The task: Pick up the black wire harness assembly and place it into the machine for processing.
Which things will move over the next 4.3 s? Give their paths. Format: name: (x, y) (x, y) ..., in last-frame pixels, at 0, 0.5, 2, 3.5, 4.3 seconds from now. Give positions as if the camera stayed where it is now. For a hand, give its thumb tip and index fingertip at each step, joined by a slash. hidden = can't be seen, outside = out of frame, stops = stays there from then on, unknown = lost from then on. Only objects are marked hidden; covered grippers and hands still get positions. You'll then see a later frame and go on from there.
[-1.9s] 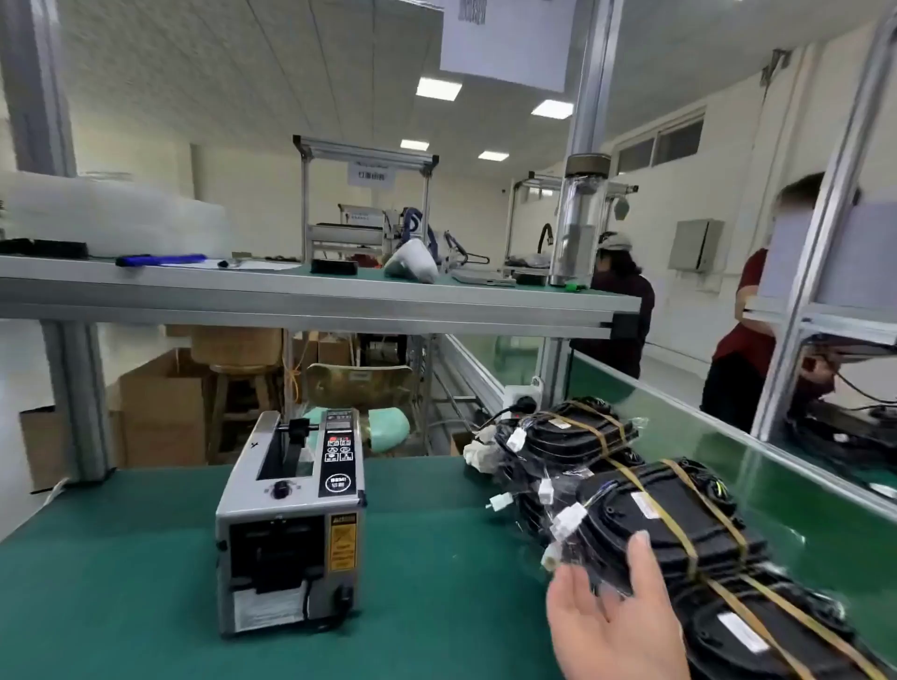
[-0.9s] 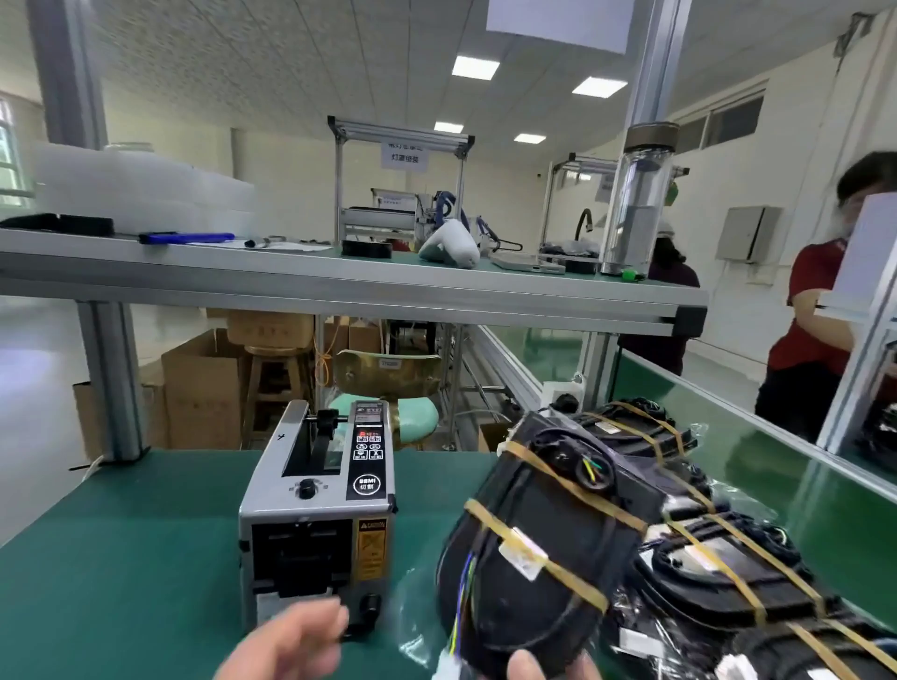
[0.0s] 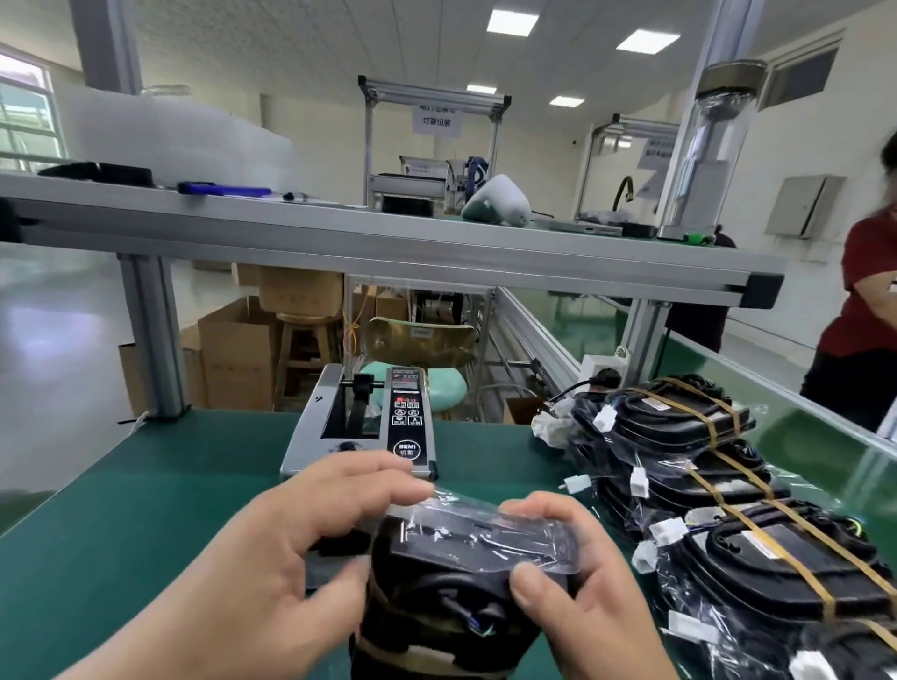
black oval lamp assembly with wires and yellow bands: (462, 589) (441, 606) (467, 645) (471, 630) (472, 633)
left hand: (369, 556)/(441, 488) (382, 500)/(396, 534) (303, 551)/(312, 547) (341, 495)/(338, 511) (341, 500)/(342, 513)
right hand: (500, 579)/(501, 517) (500, 581)/(474, 540) outside outside/(492, 585) outside/(489, 578)

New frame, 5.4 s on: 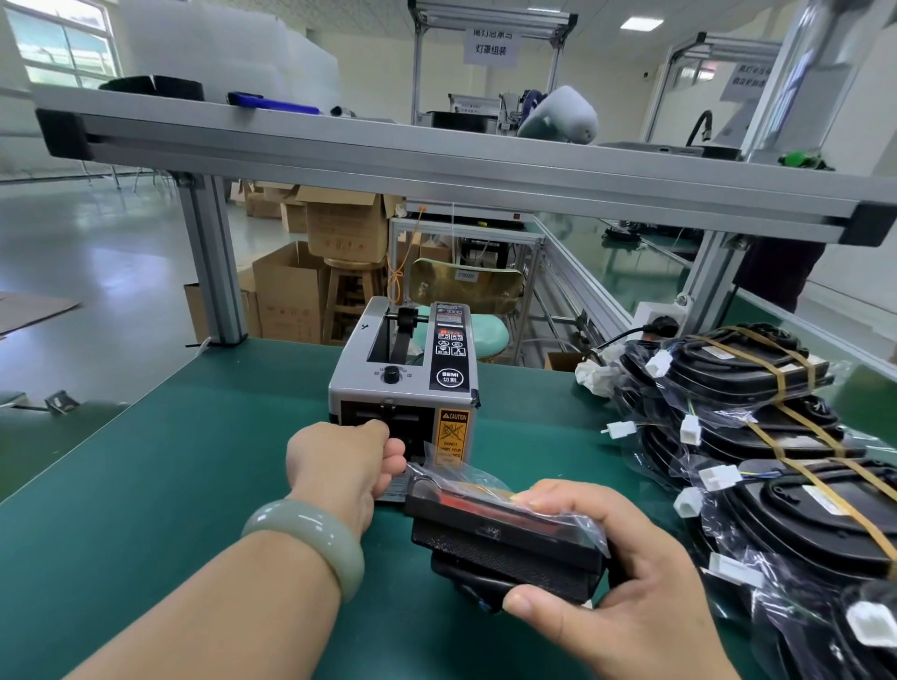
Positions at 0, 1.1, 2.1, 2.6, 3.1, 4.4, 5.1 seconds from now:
black oval lamp assembly with wires and yellow bands: (505, 540) (519, 514) (521, 514) (520, 514) (519, 514) (510, 524) (503, 563)
left hand: (374, 426)/(381, 433) (477, 495)/(492, 489) (489, 476)/(516, 502) (495, 481)/(508, 501) (498, 493)/(500, 493) (472, 469)/(407, 390) (462, 480)/(455, 502)
right hand: (504, 597)/(526, 508) (497, 566)/(538, 481) (495, 569)/(531, 490) (493, 569)/(529, 484) (489, 569)/(530, 485) (510, 589)/(520, 498) (497, 670)/(494, 530)

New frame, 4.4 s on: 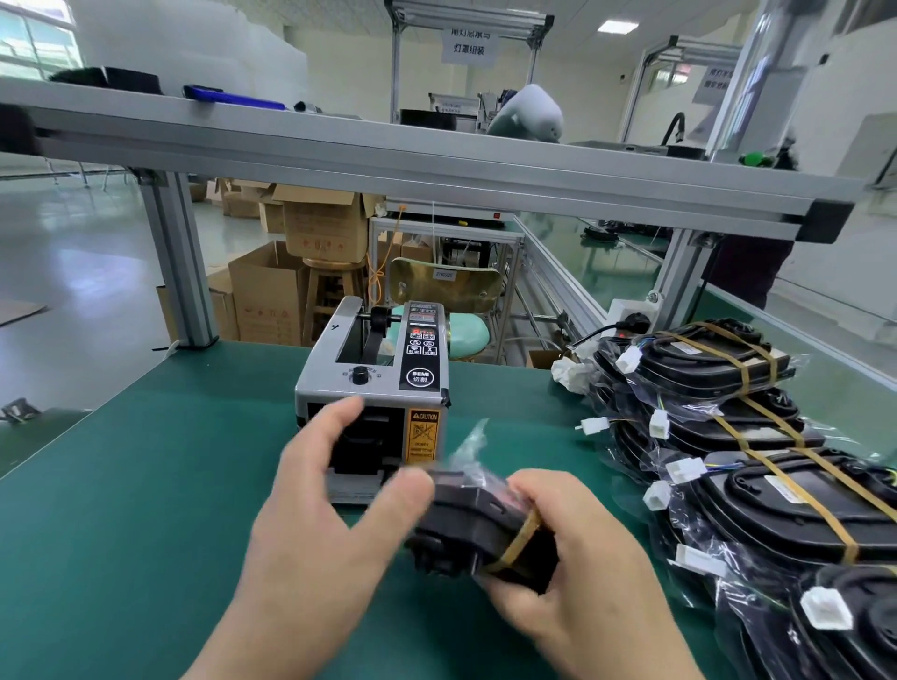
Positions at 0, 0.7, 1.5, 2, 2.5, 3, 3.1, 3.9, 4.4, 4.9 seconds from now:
black oval lamp assembly with wires and yellow bands: (476, 523) (470, 563) (463, 590) (464, 591) (462, 589) (461, 574) stops
left hand: (433, 469)/(371, 391) (429, 481)/(423, 503) (354, 425)/(359, 441) (354, 426)/(360, 436) (344, 433)/(357, 437) (410, 500)/(394, 532) (404, 529)/(406, 538) (399, 524)/(412, 529) (406, 520)/(411, 557) (410, 518)/(393, 529)
right hand: (477, 588)/(486, 497) (462, 671)/(462, 530) outside/(421, 529) outside/(435, 526) outside/(443, 535) outside/(445, 522) outside/(444, 528) outside/(441, 529) stops

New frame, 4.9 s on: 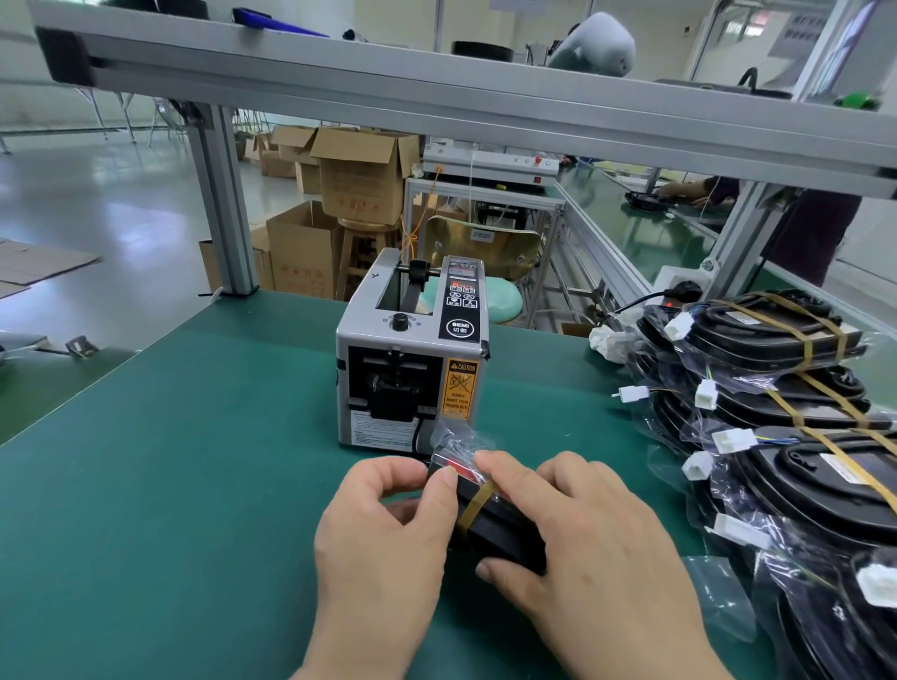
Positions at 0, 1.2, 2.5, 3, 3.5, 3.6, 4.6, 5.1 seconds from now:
black oval lamp assembly with wires and yellow bands: (491, 516) (523, 506) hidden (533, 503) stops
small piece of black tape: hidden hidden hidden (384, 394) (311, 371) hidden hidden hidden
left hand: (447, 461)/(430, 470) (438, 421)/(468, 422) unknown
right hand: (470, 625)/(476, 478) (547, 629)/(562, 441) unknown

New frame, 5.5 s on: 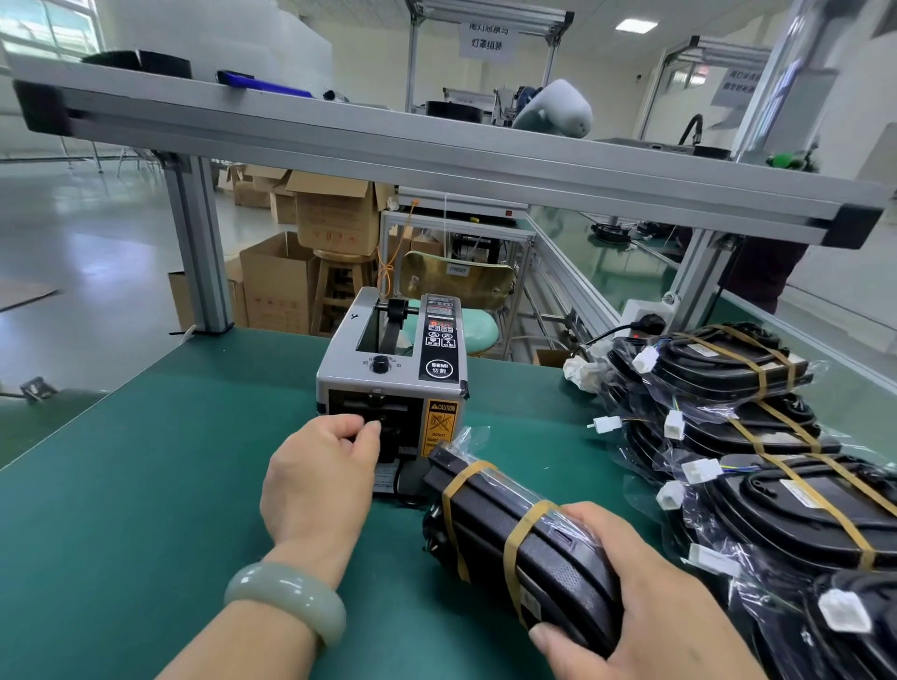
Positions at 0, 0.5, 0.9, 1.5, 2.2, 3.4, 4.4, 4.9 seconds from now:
black oval lamp assembly with wires and yellow bands: (520, 545) (520, 545) (524, 545) (529, 544) (525, 548) (525, 558) (495, 561) (500, 565)
left hand: (368, 414)/(367, 432) (372, 424)/(384, 450) (315, 452)/(320, 473) (306, 436)/(305, 447) (370, 422)/(372, 434) (386, 431)/(385, 444) (499, 555)/(515, 566) (499, 549)/(512, 569)
right hand: (544, 656)/(546, 492) (535, 652)/(543, 497) (536, 651)/(544, 515) (521, 630)/(554, 516) (544, 663)/(558, 496) (549, 673)/(551, 495) (474, 644)/(515, 503) (472, 643)/(505, 499)

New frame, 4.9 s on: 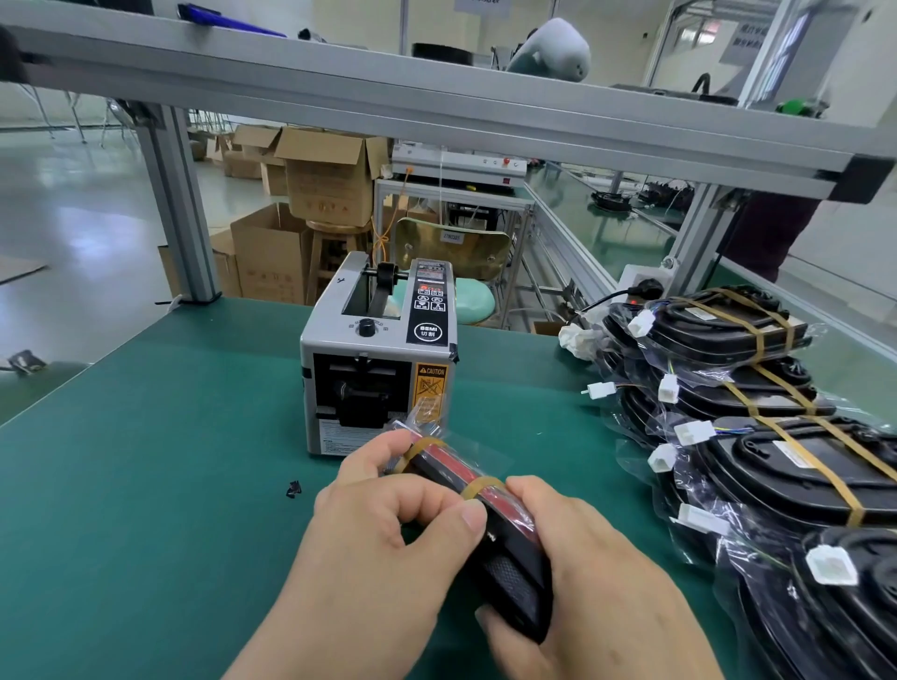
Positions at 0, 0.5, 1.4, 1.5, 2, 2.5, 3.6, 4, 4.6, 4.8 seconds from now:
black oval lamp assembly with wires and yellow bands: (485, 524) (487, 527) (478, 524) (479, 528) (486, 514) (500, 502) (536, 517) (531, 521) stops
small piece of black tape: hidden hidden hidden hidden hidden hidden hidden hidden (368, 387) (397, 408)
left hand: (485, 509)/(496, 528) (490, 511)/(506, 527) (452, 468)/(400, 412) (505, 493)/(419, 404) (555, 599)/(417, 383) (490, 515)/(470, 454) (357, 380)/(364, 394) (362, 374)/(362, 387) (357, 385)/(365, 396) (397, 411)/(396, 439)
right hand: (457, 600)/(491, 459) (453, 601)/(487, 458) (464, 593)/(517, 462) (469, 595)/(510, 465) (506, 602)/(502, 456) (574, 516)/(596, 460) (525, 587)/(523, 467) (524, 596)/(515, 475) (526, 600)/(504, 481) (521, 603)/(495, 489)

